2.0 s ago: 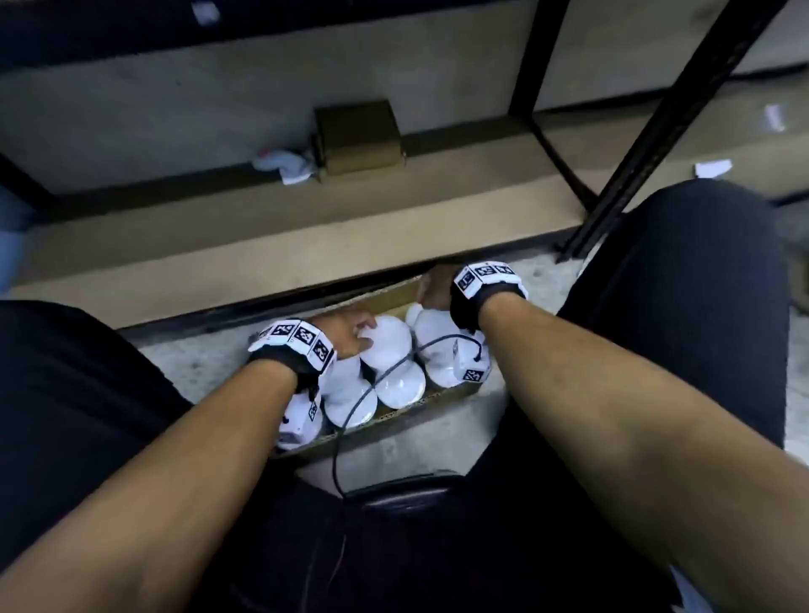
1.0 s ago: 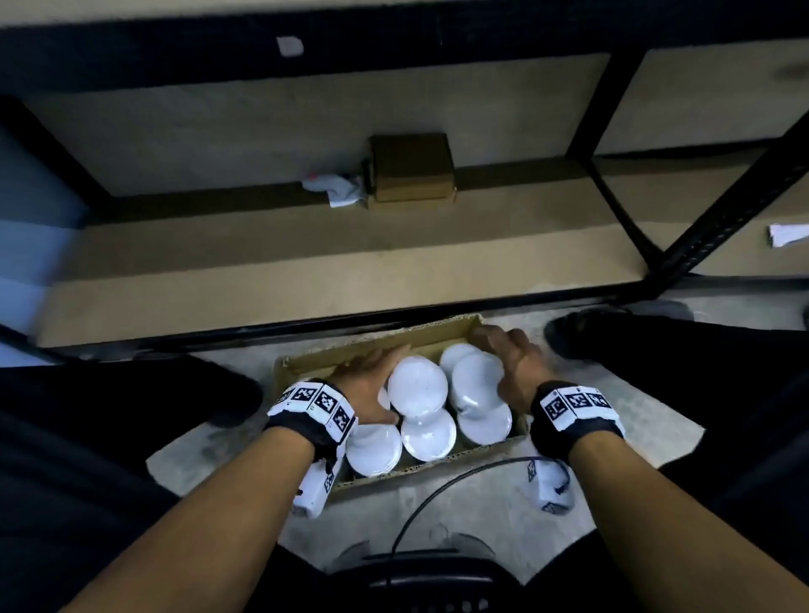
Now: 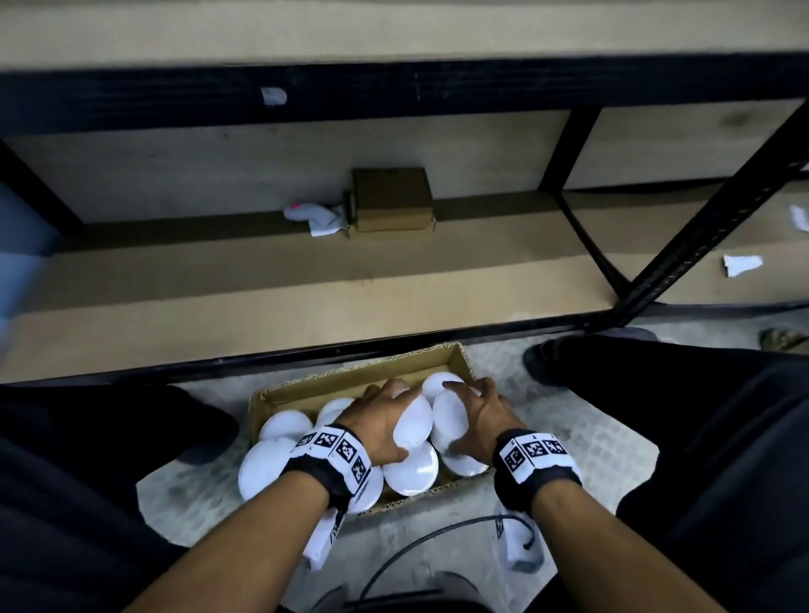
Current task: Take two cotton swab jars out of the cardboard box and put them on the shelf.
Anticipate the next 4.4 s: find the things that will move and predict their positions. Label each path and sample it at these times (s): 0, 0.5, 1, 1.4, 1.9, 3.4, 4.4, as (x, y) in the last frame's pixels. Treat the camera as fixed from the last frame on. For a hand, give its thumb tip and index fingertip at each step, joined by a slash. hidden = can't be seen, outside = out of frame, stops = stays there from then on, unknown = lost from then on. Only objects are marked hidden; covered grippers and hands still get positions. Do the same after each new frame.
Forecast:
white cotton swab jar: (411, 421) (413, 387) (449, 147) outside outside outside outside
white cotton swab jar: (451, 417) (477, 385) (590, 148) outside outside outside outside
left hand: (411, 450)/(419, 389) (410, 402)/(435, 337) (443, 151)/(519, 58) outside outside outside outside
right hand: (449, 449)/(449, 382) (465, 400)/(464, 343) (566, 146)/(573, 79) outside outside outside outside

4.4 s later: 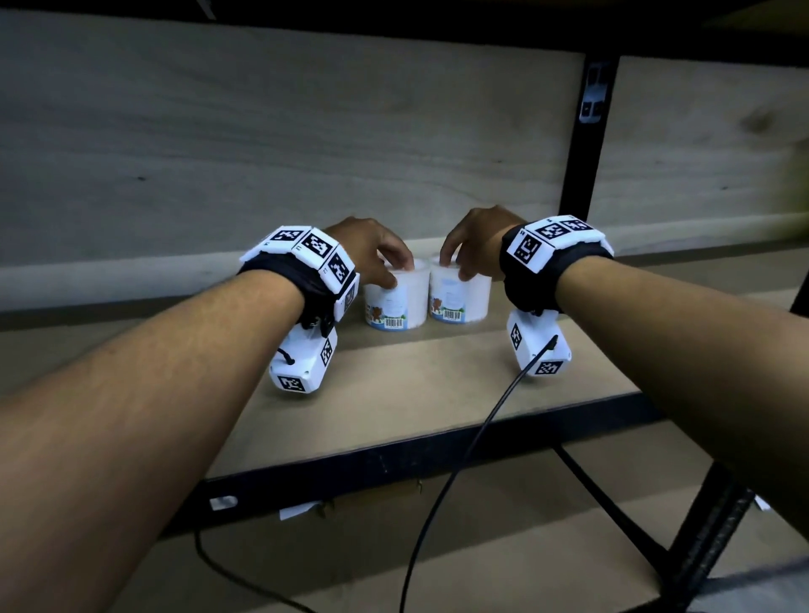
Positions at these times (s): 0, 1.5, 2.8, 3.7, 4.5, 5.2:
white cotton swab jar: (396, 297) (378, 300) stops
left hand: (389, 281)/(409, 265) outside/(383, 588) outside outside outside outside/(86, 514)
right hand: (465, 274)/(446, 265) (446, 561)/(439, 514) outside outside outside outside/(182, 446)

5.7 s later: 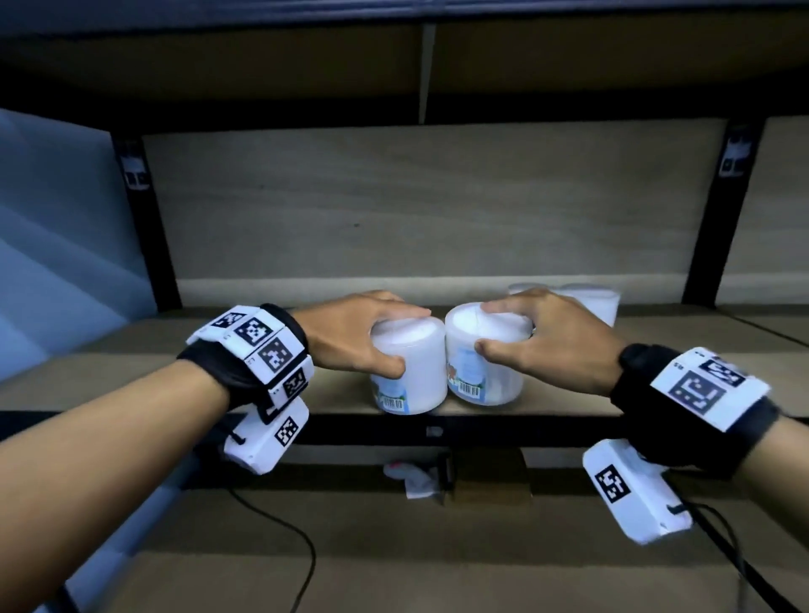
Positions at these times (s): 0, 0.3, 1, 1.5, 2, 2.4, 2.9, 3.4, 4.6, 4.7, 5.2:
white cotton swab jar: (408, 365) (416, 362) (417, 363) (416, 343) (419, 324) (422, 317) (428, 313) stops
white cotton swab jar: (485, 354) (490, 359) (491, 364) (481, 347) (477, 328) (477, 320) (480, 315) stops
left hand: (400, 369)/(431, 317) (418, 354)/(437, 322) (431, 345)/(434, 334) (426, 326)/(430, 316) (425, 310)/(431, 301) (423, 304)/(430, 296) (426, 303)/(434, 296) (432, 330)/(436, 295) outside outside outside
right hand: (479, 345)/(479, 309) (483, 341)/(487, 316) (489, 345)/(471, 334) (478, 331)/(460, 318) (475, 316)/(461, 303) (481, 308)/(465, 296) (485, 303)/(469, 293) (498, 319)/(479, 291) outside outside outside

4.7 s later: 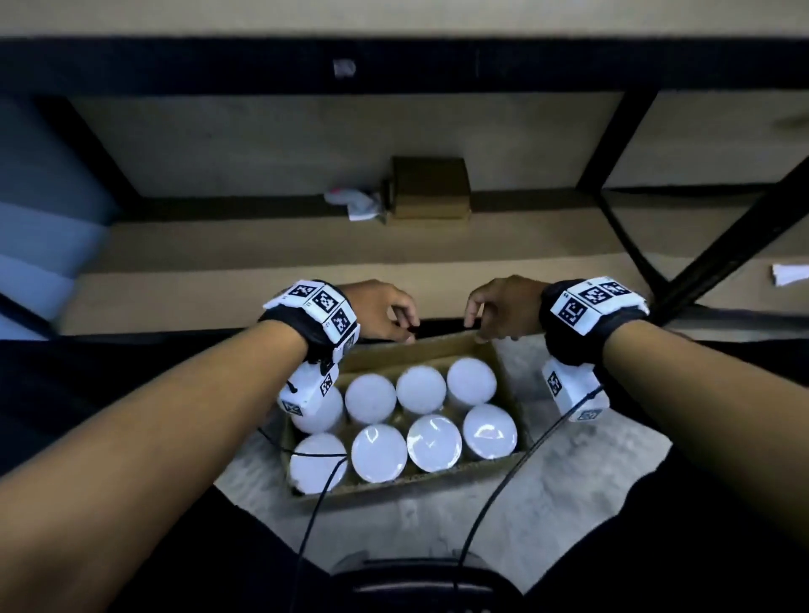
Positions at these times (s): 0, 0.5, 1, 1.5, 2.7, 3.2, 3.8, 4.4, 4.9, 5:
white cotton swab jar: (421, 389) (425, 384) (429, 386) (430, 381) (318, 244) outside outside outside outside outside
white cotton swab jar: (471, 382) (464, 378) (462, 381) (461, 376) (405, 232) outside outside outside outside outside
left hand: (411, 338)/(414, 324) (433, 392)/(431, 356) (440, 407)/(434, 368) (441, 403)/(436, 364) (339, 253)/(357, 197) outside outside outside outside outside
right hand: (477, 337)/(472, 330) (462, 386)/(462, 349) (457, 403)/(464, 359) (454, 395)/(462, 355) (387, 237)/(391, 188) outside outside outside outside outside

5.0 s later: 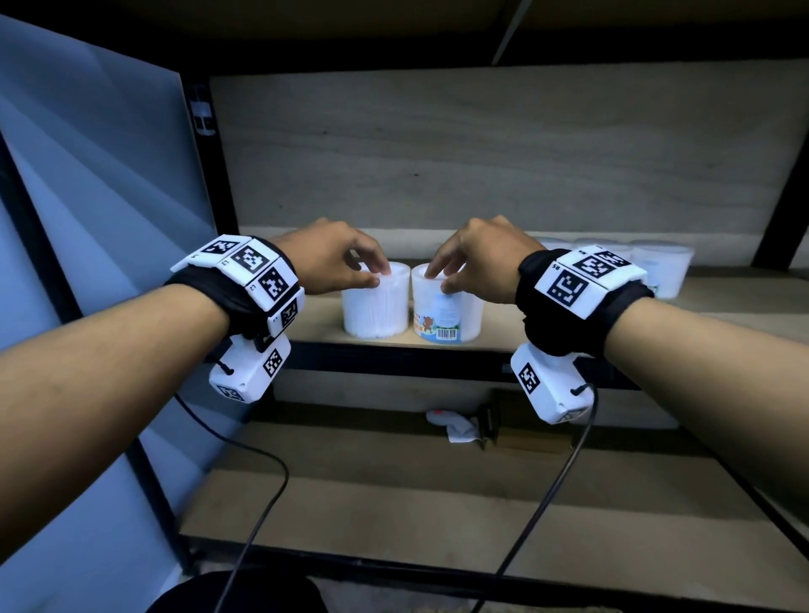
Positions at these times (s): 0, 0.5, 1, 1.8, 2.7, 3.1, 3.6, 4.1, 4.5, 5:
white cotton swab jar: (375, 301) (377, 288) (380, 273) (391, 262) stops
white cotton swab jar: (446, 303) (439, 290) (434, 274) (440, 264) stops
left hand: (377, 283)/(388, 274) (382, 268)/(390, 258) (385, 255)/(392, 248) (398, 247)/(403, 239) (440, 263)/(446, 246) (517, 368)/(516, 363) (555, 577)/(555, 555) outside outside outside
right hand: (444, 286)/(428, 275) (433, 274)/(424, 263) (428, 259)/(420, 249) (434, 250)/(427, 238) (482, 283)/(480, 256) (555, 371)/(567, 352) (604, 582)/(606, 557) outside outside outside

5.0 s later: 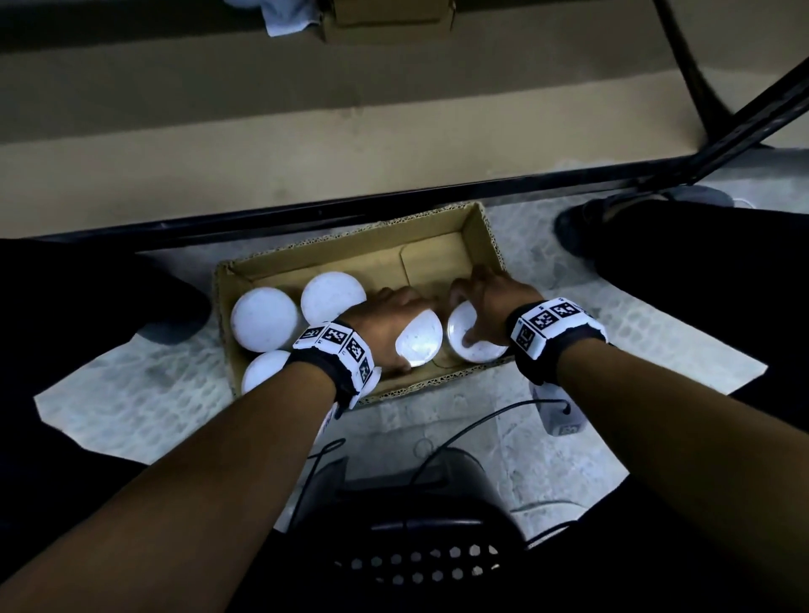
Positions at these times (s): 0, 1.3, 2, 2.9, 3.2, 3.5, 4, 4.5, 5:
white cotton swab jar: (418, 337) (407, 309) (398, 182) hidden hidden hidden hidden hidden hidden
white cotton swab jar: (475, 332) (460, 293) (547, 176) hidden hidden hidden hidden hidden hidden
left hand: (406, 369)/(428, 308) (401, 343)/(415, 270) (386, 230)/(452, 64) unknown
right hand: (467, 346)/(456, 305) (460, 320)/(455, 247) (502, 204)/(502, 79) unknown

